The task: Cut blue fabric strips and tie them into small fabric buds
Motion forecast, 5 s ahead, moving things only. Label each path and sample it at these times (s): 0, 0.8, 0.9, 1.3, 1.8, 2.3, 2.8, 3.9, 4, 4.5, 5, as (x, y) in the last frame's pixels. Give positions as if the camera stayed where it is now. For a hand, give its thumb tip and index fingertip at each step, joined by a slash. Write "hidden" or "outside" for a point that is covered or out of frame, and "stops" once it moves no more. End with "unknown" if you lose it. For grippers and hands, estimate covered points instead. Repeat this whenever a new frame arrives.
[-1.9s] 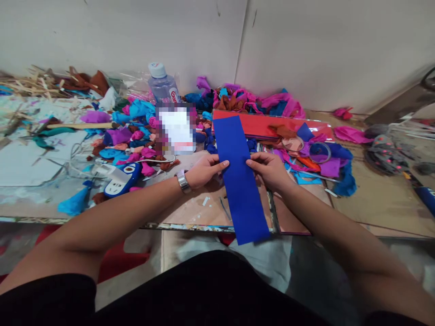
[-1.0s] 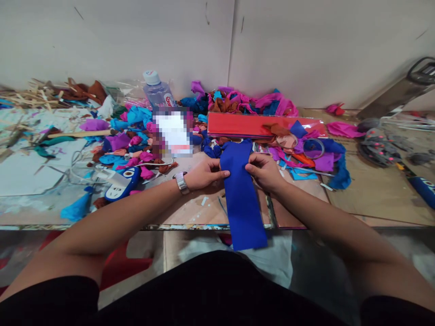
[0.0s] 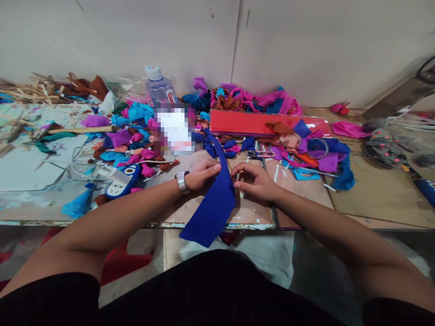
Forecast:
blue fabric sheet: (220, 195) (222, 201) (223, 201) (229, 199) (229, 198) (224, 199) stops
left hand: (253, 165)/(254, 176) (264, 185)/(254, 193) (265, 188)/(249, 192) (263, 174)/(257, 187) (263, 174)/(253, 185) (260, 175)/(254, 183) (258, 178)/(252, 184) (263, 180)/(250, 186) (264, 180)/(251, 186) (265, 179)/(251, 185) (265, 178)/(254, 185)
right hand: (262, 182)/(261, 174) (260, 175)/(268, 186) (260, 176)/(269, 185) (267, 172)/(273, 181) (265, 177)/(274, 178) (264, 174)/(262, 167) (263, 177)/(260, 176) (264, 175)/(261, 175) (264, 176)/(261, 176) (265, 178)/(261, 179) (264, 181)/(260, 183)

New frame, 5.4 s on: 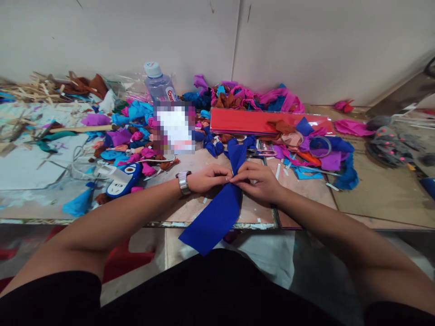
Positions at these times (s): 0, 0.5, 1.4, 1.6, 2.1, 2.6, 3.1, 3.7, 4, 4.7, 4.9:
blue fabric sheet: (226, 199) (226, 199) (226, 195) (227, 194) (236, 162) (245, 170) (248, 173) (249, 90) (256, 163) (236, 132) (234, 135)
left hand: (266, 177)/(256, 183) (264, 176)/(257, 183) (260, 165)/(260, 176) (255, 159)/(264, 163) (251, 147)/(251, 139) (259, 154)/(256, 153) (259, 159)/(260, 154) (251, 142)/(252, 137) (237, 116)/(241, 111) (250, 149)/(251, 136) (252, 154)/(248, 130)
right hand: (265, 180)/(259, 180) (265, 177)/(259, 174) (275, 170)/(273, 171) (278, 172)/(276, 172) (295, 142)/(292, 143) (287, 144)/(298, 129) (287, 146)/(297, 128) (317, 140)/(336, 107) (359, 125)/(398, 67) (295, 145)/(287, 145) (293, 144)/(287, 140)

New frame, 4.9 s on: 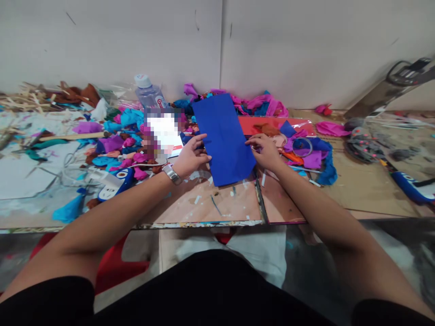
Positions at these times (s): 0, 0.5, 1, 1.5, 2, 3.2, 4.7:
pink thread snips: hidden (256, 155) (267, 136) (236, 183) (227, 193) (233, 191) (239, 185)
left hand: (242, 156)/(238, 134) (245, 159)/(244, 143) (246, 158)/(240, 136) (246, 158)/(243, 140) (245, 155)/(244, 143) (246, 158)/(244, 143) (245, 158)/(244, 148)
right hand: (281, 146)/(275, 142) (287, 157)/(281, 152) (290, 141)/(290, 129) (264, 179)/(252, 177) (257, 193)/(240, 190) (259, 192)/(248, 188) (262, 176)/(257, 184)

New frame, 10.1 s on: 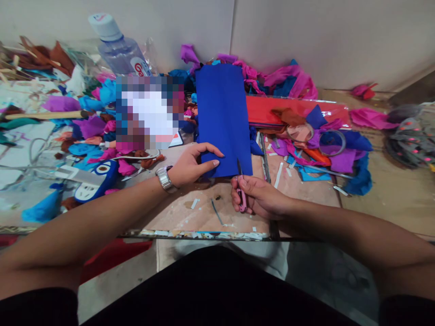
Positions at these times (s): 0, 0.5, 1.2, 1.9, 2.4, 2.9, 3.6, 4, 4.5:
left hand: (251, 159)/(250, 153) (251, 160)/(250, 154) (250, 161)/(250, 156) (251, 164)/(251, 159) (251, 164)/(251, 159) (251, 166)/(251, 161) (253, 167)/(253, 163) stops

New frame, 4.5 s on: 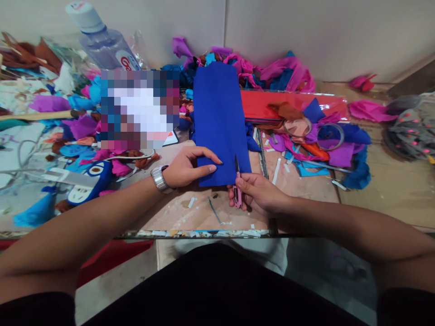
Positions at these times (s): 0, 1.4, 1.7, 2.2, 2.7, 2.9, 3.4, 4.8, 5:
blue fabric sheet: (220, 126) (221, 128) (220, 131) (221, 132) (220, 137) (220, 137) (219, 139) (222, 144) (221, 144)
left hand: (249, 165)/(249, 162) (246, 152)/(249, 145) (247, 157)/(247, 155) (248, 158)/(248, 155) (249, 163)/(248, 161) (247, 158)/(250, 142) (247, 159)/(246, 155) (249, 162)/(247, 160) (249, 162)/(247, 159)
right hand: (265, 176)/(262, 186) (264, 177)/(263, 189) (265, 174)/(263, 187) (264, 176)/(263, 188) (263, 177)/(263, 190) (263, 179)/(263, 191) (263, 178)/(261, 195) stops

